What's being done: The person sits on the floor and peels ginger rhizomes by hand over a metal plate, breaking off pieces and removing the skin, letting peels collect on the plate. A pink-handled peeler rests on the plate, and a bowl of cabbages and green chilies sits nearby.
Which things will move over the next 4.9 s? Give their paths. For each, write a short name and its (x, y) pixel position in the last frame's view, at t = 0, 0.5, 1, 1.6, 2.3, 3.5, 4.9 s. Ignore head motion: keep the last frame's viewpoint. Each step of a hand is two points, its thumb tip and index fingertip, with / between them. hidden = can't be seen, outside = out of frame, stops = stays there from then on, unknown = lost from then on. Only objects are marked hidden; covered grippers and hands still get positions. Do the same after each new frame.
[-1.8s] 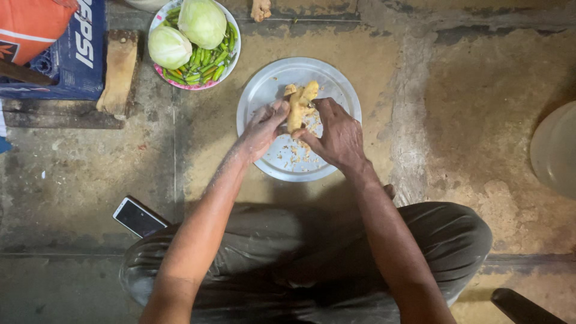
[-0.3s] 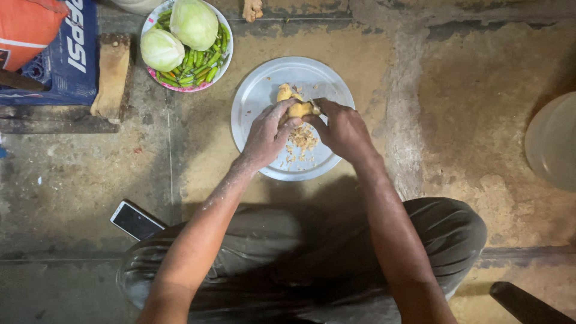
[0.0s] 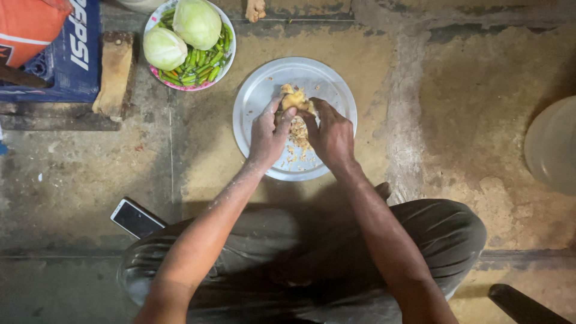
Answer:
knobby peeled ginger rhizome: (294, 101) (278, 104) (285, 107) (282, 101) (291, 116) (292, 114) (292, 100)
pink-handled peeler: (322, 111) (328, 115) (319, 108) (308, 113) (337, 125) (331, 129) (349, 140)
left hand: (290, 108)/(285, 97) (267, 95)/(281, 95) (270, 96)/(288, 98) (279, 97)/(283, 84) (295, 112)/(297, 103) (292, 105)/(296, 105) (292, 95)/(285, 78)
right hand: (302, 111)/(313, 97) (319, 114)/(327, 100) (303, 114)/(307, 101) (296, 124)/(307, 107) (285, 151)/(313, 118) (281, 149)/(305, 119) (285, 141)/(300, 124)

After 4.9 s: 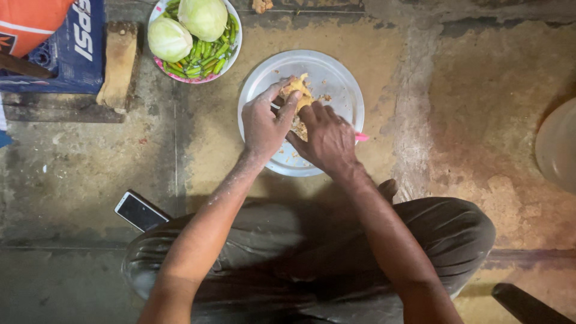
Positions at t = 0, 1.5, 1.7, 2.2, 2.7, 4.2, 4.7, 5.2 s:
knobby peeled ginger rhizome: (298, 94) (304, 96) (304, 97) (303, 98) (309, 101) (293, 105) (325, 99) (341, 88)
pink-handled peeler: (355, 135) (368, 126) (366, 129) (323, 98) (365, 132) (352, 133) (345, 107) (373, 136)
left hand: (298, 89)/(291, 71) (298, 101)/(294, 86) (300, 102)/(298, 90) (296, 96)/(294, 86) (306, 105)/(304, 89) (295, 94)/(297, 80) (297, 108)/(297, 100) (294, 128)/(293, 100)
right hand: (290, 135)/(305, 119) (302, 118)/(324, 97) (307, 111)/(325, 99) (311, 115)/(324, 98) (306, 121)/(322, 121) (288, 139)/(297, 120) (335, 102)/(338, 93) (327, 115)/(331, 101)

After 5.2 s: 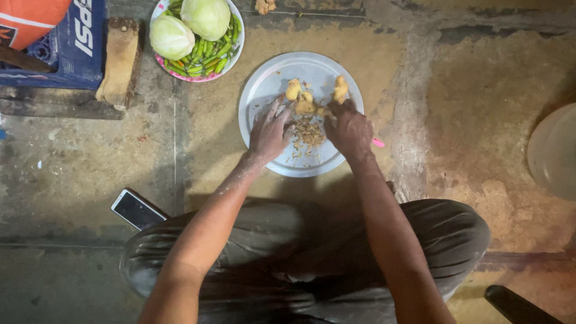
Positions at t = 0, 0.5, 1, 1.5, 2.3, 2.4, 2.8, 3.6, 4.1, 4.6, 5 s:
broad tan ginger rhizome: (265, 5) (265, 5) (265, 5) (265, 9) (292, 108) (294, 108) (295, 97) (296, 102) (296, 106) (290, 103) (290, 108)
pink-handled peeler: (370, 139) (364, 134) (323, 115) (323, 115) (307, 103) (308, 103) (315, 122) (314, 123) (316, 115) (313, 110) (353, 126)
left hand: (292, 129)/(292, 101) (285, 115)/(284, 97) (285, 25)/outside (281, 33)/(267, 4) (284, 122)/(282, 83) (289, 122)/(289, 83) (292, 116)/(293, 80) (292, 115)/(292, 79) (291, 110)/(294, 81) (289, 101)/(288, 78) (289, 100)/(288, 85)
right hand: (326, 117)/(329, 104) (328, 116)/(326, 95) (319, 125)/(321, 108) (320, 119)/(316, 100) (286, 137)/(304, 104) (288, 137)/(308, 105) (291, 128)/(308, 118) (290, 132)/(305, 123) (294, 131)/(308, 116) (310, 112)/(312, 108) (284, 136)/(306, 106)

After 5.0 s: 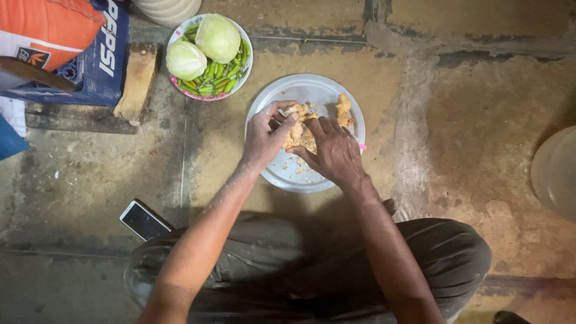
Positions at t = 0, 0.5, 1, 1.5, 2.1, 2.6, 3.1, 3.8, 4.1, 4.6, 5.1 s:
pink-handled peeler: (356, 144) (354, 138) (358, 142) (350, 139) (348, 142) (351, 142) (351, 139) (339, 139) (349, 144) (354, 142) (356, 146)
left hand: (294, 118)/(293, 104) (296, 116)/(292, 102) (299, 119)/(296, 106) (291, 112)/(296, 109) (289, 118)/(300, 112) (288, 117)/(301, 110) (285, 113)/(300, 108) (276, 109)/(294, 100) (277, 110)/(294, 100) (275, 107)/(297, 101) (293, 115)/(305, 112)
right hand: (289, 153)/(310, 124) (291, 149)/(307, 135) (293, 149)/(312, 129) (291, 152)/(304, 136) (291, 153)/(304, 138) (290, 153)/(303, 141) (293, 151)/(310, 131) (296, 146)/(317, 131) (297, 146)/(310, 135) (296, 145)/(317, 137) (290, 157)/(313, 131)

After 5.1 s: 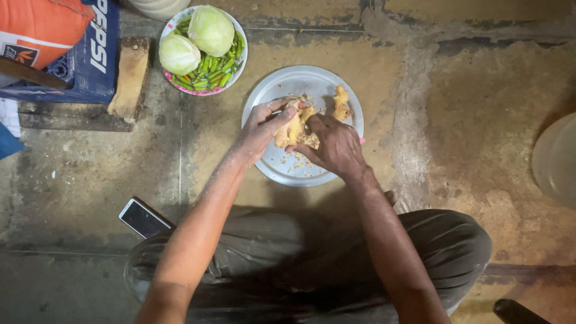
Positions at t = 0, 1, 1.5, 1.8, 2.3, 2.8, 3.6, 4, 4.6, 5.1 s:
broad tan ginger rhizome: (289, 126) (291, 119) (290, 117) (291, 117) (291, 120) (295, 125) (293, 125) (299, 134) (296, 120) (291, 104)
pink-handled peeler: (355, 139) (353, 135) (355, 137) (351, 136) (348, 134) (335, 130) (333, 131) (328, 125) (323, 126) (321, 123)
left hand: (290, 108)/(302, 105) (284, 102)/(298, 99) (284, 102)/(296, 96) (281, 102)/(295, 96) (283, 104)/(301, 96) (290, 111)/(308, 107) (291, 110)/(306, 105) (296, 117)/(305, 111) (289, 106)/(290, 97) (291, 115)/(292, 81)
right hand: (289, 151)/(311, 125) (296, 141)/(311, 120) (291, 140)/(309, 134) (298, 137)/(309, 132) (290, 145)/(300, 137) (287, 154)/(309, 128) (288, 150)/(311, 127) (290, 162)/(313, 118) (299, 126)/(301, 110) (303, 116)/(299, 120)

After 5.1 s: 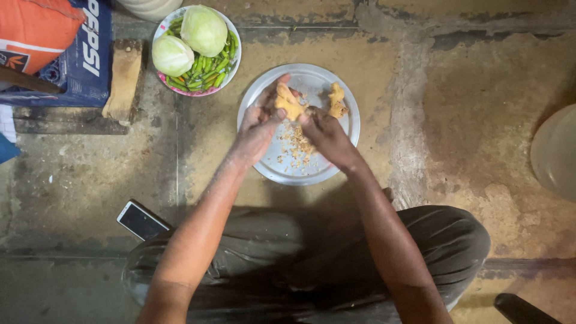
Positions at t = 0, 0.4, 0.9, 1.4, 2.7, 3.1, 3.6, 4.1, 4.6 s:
broad tan ginger rhizome: (287, 103) (287, 122) (285, 122) (288, 121) (288, 117) (284, 122) (286, 108) (293, 120) (289, 124)
pink-handled peeler: (318, 121) (320, 123) (316, 121) (328, 130) (352, 137) (351, 136) (307, 130) (322, 122) (353, 142)
left hand: (287, 114)/(288, 79) (285, 108)/(296, 98) (283, 101)/(295, 100) (281, 99)/(291, 98) (284, 101)/(286, 94) (279, 100)/(286, 96) (277, 113)/(289, 93) (288, 114)/(297, 102) (292, 111)/(293, 101)
right hand: (299, 115)/(296, 119) (287, 163)/(302, 121) (286, 157)/(307, 123) (281, 151)/(304, 124) (283, 146)/(304, 131) (282, 147)/(298, 130) (290, 133)/(300, 143) (285, 158)/(311, 119) (280, 155)/(305, 123)

